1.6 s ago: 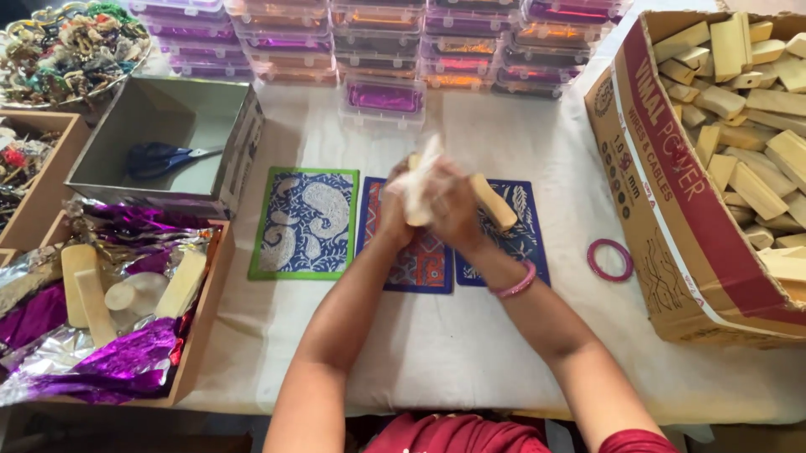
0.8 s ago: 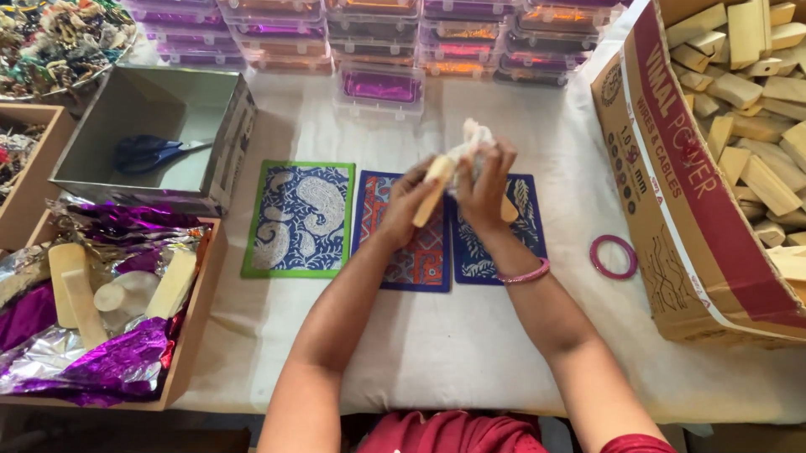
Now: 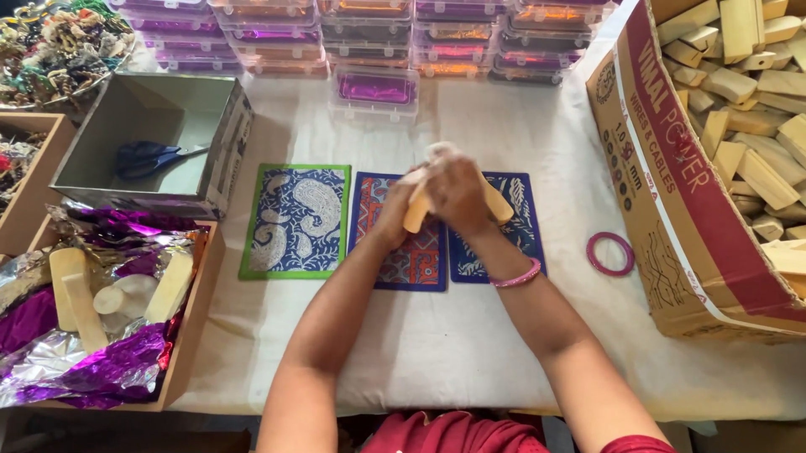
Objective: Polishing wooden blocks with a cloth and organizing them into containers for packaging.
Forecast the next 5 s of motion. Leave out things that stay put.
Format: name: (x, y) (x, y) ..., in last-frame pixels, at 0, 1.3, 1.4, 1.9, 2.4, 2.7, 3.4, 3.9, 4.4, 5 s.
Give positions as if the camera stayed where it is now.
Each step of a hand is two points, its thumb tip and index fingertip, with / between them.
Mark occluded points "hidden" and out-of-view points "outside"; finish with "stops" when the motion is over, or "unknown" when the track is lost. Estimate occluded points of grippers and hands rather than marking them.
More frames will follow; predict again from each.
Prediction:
white polishing cloth: (436, 161) (407, 210) (421, 221) (430, 216) (426, 215) (406, 226) (413, 192) (452, 171) (435, 175) (476, 164)
pale wooden block: (418, 206) (378, 167) (393, 176) (402, 169) (405, 166) (401, 174) (401, 166) (388, 176) (372, 209) (372, 209)
pale wooden block: (496, 201) (496, 201) (496, 201) (496, 201) (496, 201) (496, 201) (496, 201) hidden hidden (427, 199)
left hand: (415, 172)/(427, 159) (388, 162)/(399, 156) (391, 160)/(408, 162) (404, 156)/(416, 155) (398, 152)/(417, 158) (396, 157)/(400, 136) (404, 170)/(420, 159) (431, 180)/(413, 152) (433, 183)/(438, 176) (440, 184)/(447, 167)
right hand: (427, 180)/(431, 172) (483, 193)/(482, 163) (471, 212)/(471, 181) (448, 256)/(454, 223) (420, 264)/(426, 229) (409, 249)/(405, 211) (431, 194)/(418, 173) (460, 179)/(468, 150) (444, 174)/(454, 142) (456, 183)/(475, 152)

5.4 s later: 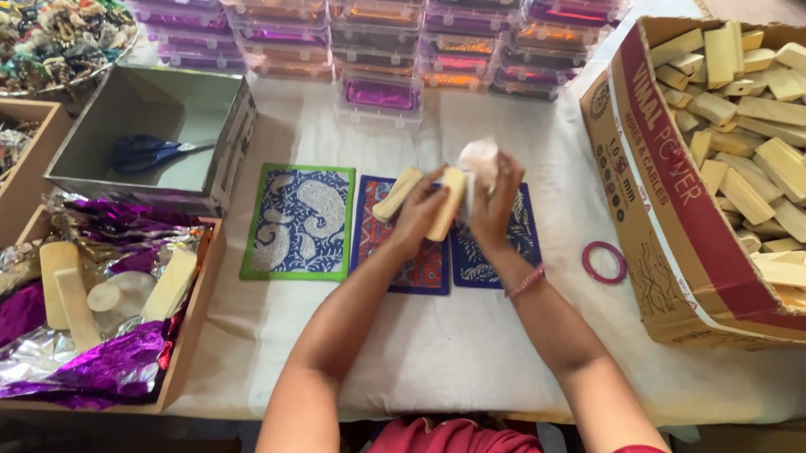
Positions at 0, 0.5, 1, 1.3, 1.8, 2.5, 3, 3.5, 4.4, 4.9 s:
white polishing cloth: (479, 162) (476, 166) (457, 181) (461, 179) (456, 180) (471, 170) (457, 190) (467, 255) (442, 198) (434, 193)
pale wooden block: (395, 195) (395, 195) (395, 195) (395, 195) (395, 195) (465, 202) (444, 226) (413, 183) (412, 192) (422, 170)
pale wooden block: (446, 204) (431, 197) (430, 191) (439, 227) (448, 233) (455, 228) (449, 239) (449, 249) (424, 193) (430, 171)
left hand: (451, 191)/(452, 173) (437, 191)/(438, 167) (429, 184)/(428, 161) (443, 199)/(456, 193) (456, 209)/(457, 195) (458, 203)/(465, 194) (443, 195)/(459, 199) (392, 175)/(408, 177) (399, 178)/(414, 167) (417, 180)/(413, 155)
right hand: (472, 176)/(484, 155) (455, 187)/(462, 173) (441, 204)/(448, 184) (457, 187)/(452, 175) (474, 178)/(472, 178) (485, 181)/(479, 170) (479, 184)/(472, 180) (429, 235)/(457, 202) (444, 210)/(431, 201) (431, 208)/(440, 182)

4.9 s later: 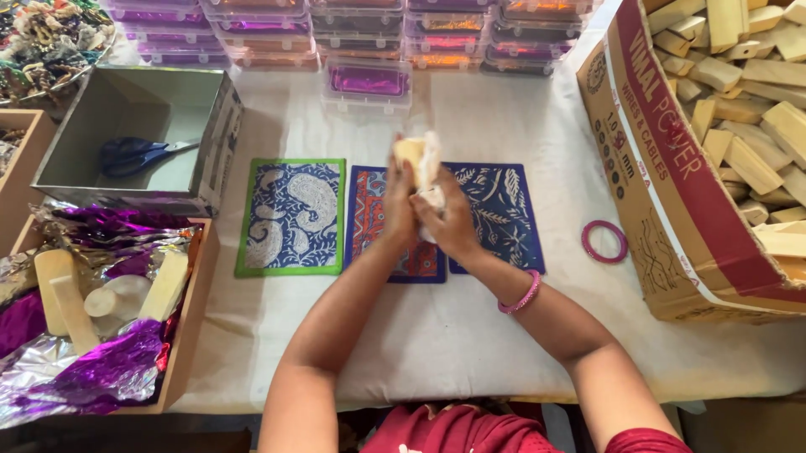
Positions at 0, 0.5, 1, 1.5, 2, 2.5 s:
white polishing cloth: (429, 176) (446, 161) (457, 162) (448, 171) (442, 175) (446, 181)
pale wooden block: (405, 155) (434, 211) (434, 212) (429, 195) (426, 198) hidden
pale wooden block: (417, 155) (443, 214) (453, 213) (436, 204) (429, 209) hidden
left hand: (410, 163)/(405, 138) (437, 190)/(445, 175) (437, 177)/(450, 171) (440, 217)/(408, 148) (445, 217)/(407, 145) (436, 212)/(406, 147)
right hand: (426, 191)/(435, 164) (450, 179)/(464, 156) (461, 173)/(462, 161) (437, 182)/(440, 167) (437, 184)/(435, 158) (431, 193)/(429, 169)

